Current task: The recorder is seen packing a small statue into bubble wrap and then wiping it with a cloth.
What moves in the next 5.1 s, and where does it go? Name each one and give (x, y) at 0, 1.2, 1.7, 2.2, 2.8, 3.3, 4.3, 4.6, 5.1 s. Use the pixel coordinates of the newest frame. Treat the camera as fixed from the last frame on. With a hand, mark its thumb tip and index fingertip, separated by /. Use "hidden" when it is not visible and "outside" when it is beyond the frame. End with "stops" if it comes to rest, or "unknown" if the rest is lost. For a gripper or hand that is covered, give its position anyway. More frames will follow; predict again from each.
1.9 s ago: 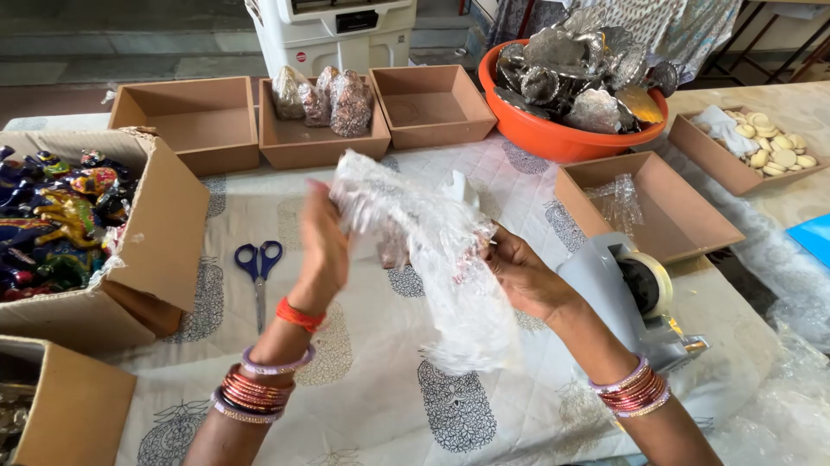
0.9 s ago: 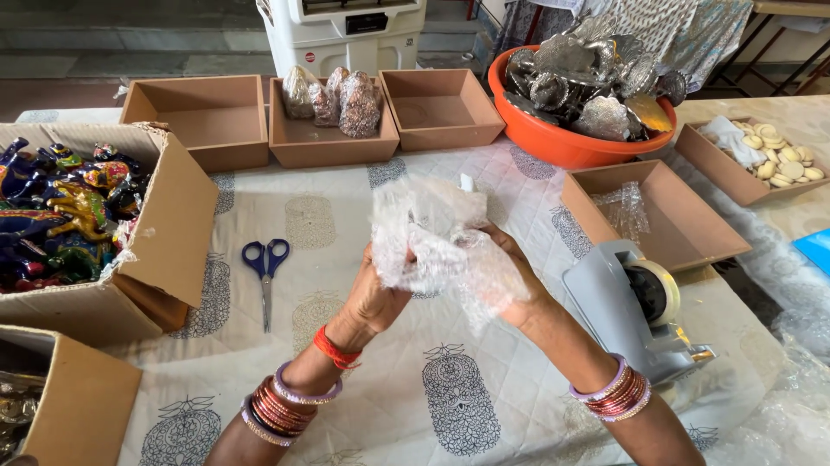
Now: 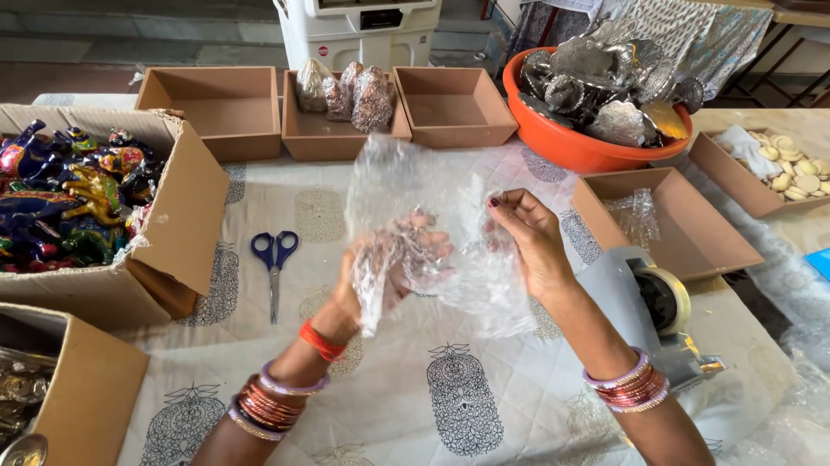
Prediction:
clear bubble wrap piece: (434, 239) (420, 218) (406, 216) (413, 236) (414, 258) (421, 258) (408, 254) stops
left hand: (385, 226)/(427, 220) (370, 201)/(367, 167) (385, 235)/(375, 178) (381, 248)/(364, 187) (374, 263)/(369, 230) (431, 276)/(410, 188) (401, 280)/(387, 199) (397, 283)/(387, 220) (407, 269)/(391, 217)
right hand: (492, 209)/(494, 208) (478, 177)/(473, 181) (466, 216)/(475, 166) (469, 231)/(465, 189) (463, 253)/(460, 212) (431, 280)/(442, 184) (422, 268)/(406, 209) (423, 258)/(417, 221) (429, 276)/(416, 217)

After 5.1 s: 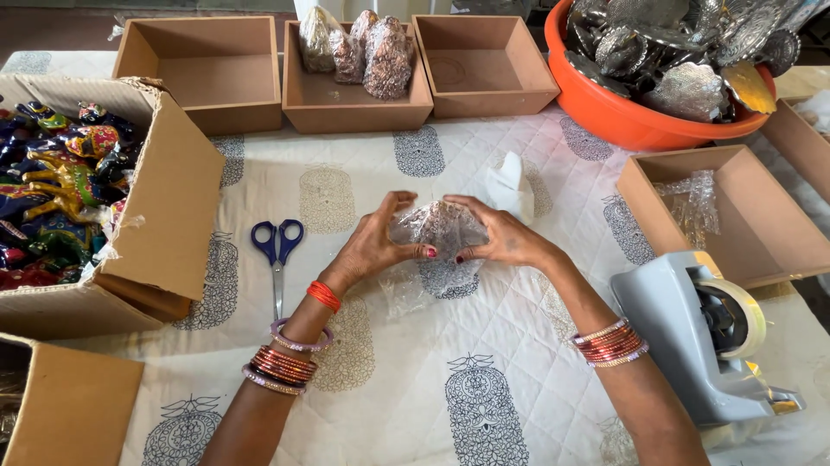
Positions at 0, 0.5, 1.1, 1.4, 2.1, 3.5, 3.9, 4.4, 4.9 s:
clear bubble wrap piece: (434, 236) (434, 233) (417, 200) (428, 204) (435, 215) (434, 181) (459, 189) (470, 161) (453, 155)
small copper-coloured statue: (438, 228) (438, 228) (415, 187) (437, 199) (442, 208) (427, 185) (461, 183) (472, 158) (464, 148)
left hand: (432, 259)/(415, 197) (431, 250)/(420, 236) (416, 196)/(427, 197) (425, 197)/(442, 206) (432, 195)/(452, 202) (464, 230)/(463, 197) (470, 262)/(457, 201) (448, 222)/(451, 198) (407, 186)/(399, 161)
right hand: (457, 266)/(444, 198) (440, 268)/(444, 178) (458, 270)/(470, 178) (467, 260)/(492, 168) (446, 255)/(450, 218) (467, 226)/(474, 209) (483, 227)/(484, 223) (500, 202)/(510, 192) (494, 180)/(508, 168)

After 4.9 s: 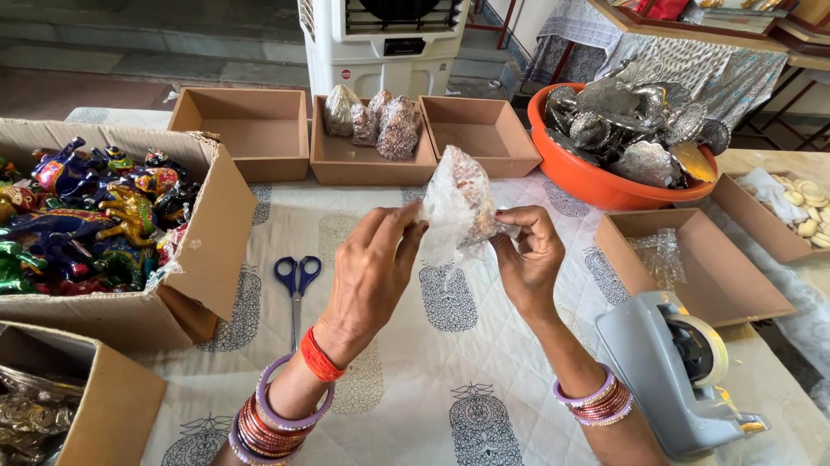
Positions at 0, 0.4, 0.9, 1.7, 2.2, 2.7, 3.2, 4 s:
clear bubble wrap piece: (456, 207) (448, 209) (435, 211) (442, 205) (430, 209) (440, 206) (437, 203) (443, 198)
small copper-coloured statue: (467, 201) (451, 206) (448, 209) (447, 208) (434, 210) (455, 203) (450, 200) (442, 200)
left hand: (421, 229)/(416, 209) (427, 230)/(426, 220) (382, 209)/(374, 201) (411, 259)/(437, 235) (432, 286)/(457, 263) (454, 282)/(478, 257) (450, 268)/(458, 241) (416, 256)/(407, 233)
right hand: (488, 230)/(499, 219) (471, 237)/(492, 219) (471, 254)/(445, 232) (474, 256)/(452, 236) (465, 248)/(447, 228) (475, 243)/(470, 219) (474, 254)/(458, 232) (428, 268)/(424, 257)

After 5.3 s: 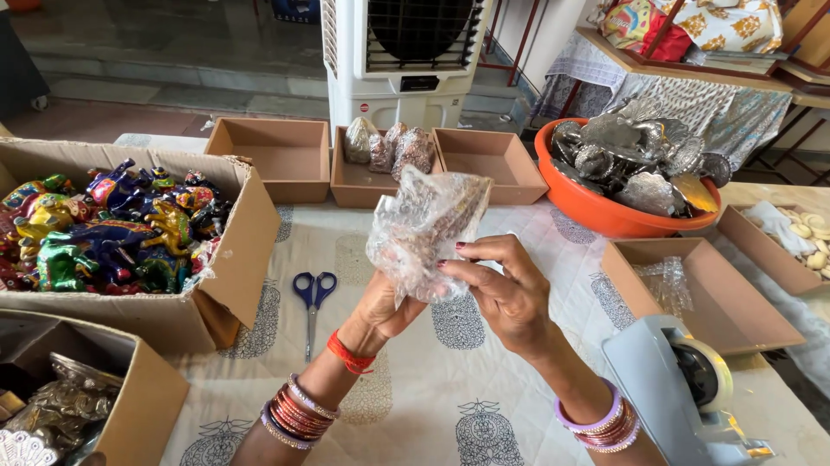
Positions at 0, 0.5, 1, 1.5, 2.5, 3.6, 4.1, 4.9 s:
clear bubble wrap piece: (425, 230) (421, 214) (417, 198) (414, 198) (409, 238) (431, 227) (444, 230) (441, 219)
small copper-coloured statue: (434, 223) (430, 208) (420, 200) (419, 200) (412, 239) (437, 224) (451, 226) (451, 217)
left hand: (427, 260)/(437, 237) (424, 251)/(426, 231) (421, 244)/(417, 214) (400, 243)/(409, 224) (413, 246)/(419, 226) (414, 239)/(418, 220) (419, 245)/(428, 230) (407, 239)/(426, 223)
right hand: (461, 271)/(446, 261) (440, 268)/(437, 262) (426, 270)/(418, 250) (430, 288)/(415, 274) (427, 245)/(409, 242) (484, 265)/(475, 231) (473, 238)/(471, 225) (467, 234)/(469, 225)

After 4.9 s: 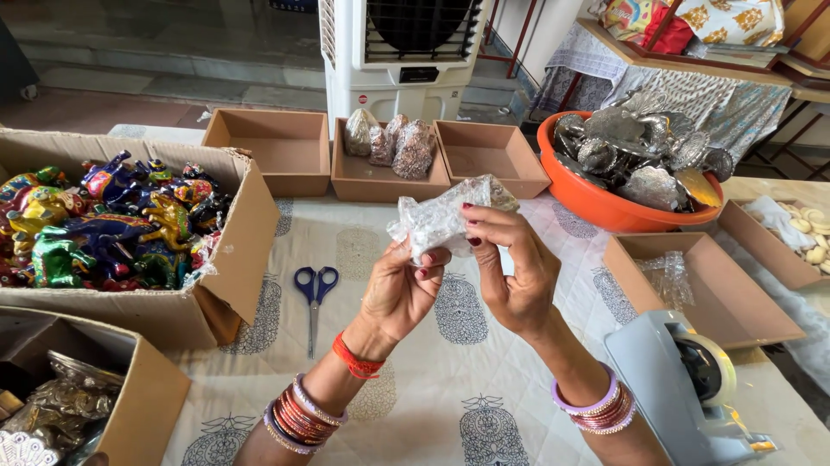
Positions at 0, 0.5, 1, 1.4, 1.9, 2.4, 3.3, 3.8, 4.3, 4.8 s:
clear bubble wrap piece: (447, 217) (446, 217) (442, 217) (446, 221) (459, 225) (463, 221) (432, 206) (422, 189) (435, 202) (463, 193)
small copper-coloured statue: (458, 215) (455, 216) (451, 215) (455, 217) (470, 221) (473, 217) (440, 200) (424, 191) (436, 204) (465, 194)
left hand: (412, 237)/(431, 220) (413, 237)/(431, 225) (407, 233)/(425, 225) (407, 241)/(419, 235) (418, 239)/(438, 238) (418, 242)/(430, 236) (402, 227)/(415, 221) (396, 232)/(400, 203) (423, 264)/(435, 225) (451, 282)/(443, 219)
right hand: (475, 233)/(478, 224) (454, 244)/(449, 231) (460, 251)/(457, 242) (455, 258)/(458, 250) (463, 270)/(469, 266) (462, 263)/(456, 258) (455, 257)/(456, 243) (478, 248)/(471, 225) (447, 263)/(456, 225) (470, 245)/(480, 234)

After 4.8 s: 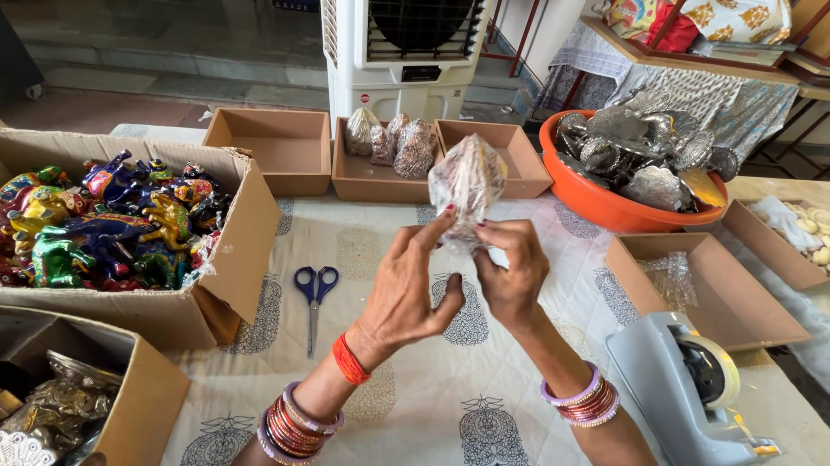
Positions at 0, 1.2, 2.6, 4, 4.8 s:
clear bubble wrap piece: (464, 189) (422, 228) (408, 205) (363, 148) (366, 155)
small copper-coloured statue: (466, 190) (423, 228) (409, 206) (363, 149) (365, 158)
left hand: (452, 279)/(444, 216) (406, 255)/(398, 239) (384, 235)/(387, 220) (376, 237)/(374, 233) (378, 236)/(378, 234)
right hand: (471, 242)/(481, 231) (419, 247)/(438, 216) (391, 235)/(398, 214) (368, 160)/(377, 145) (380, 169)/(383, 159)

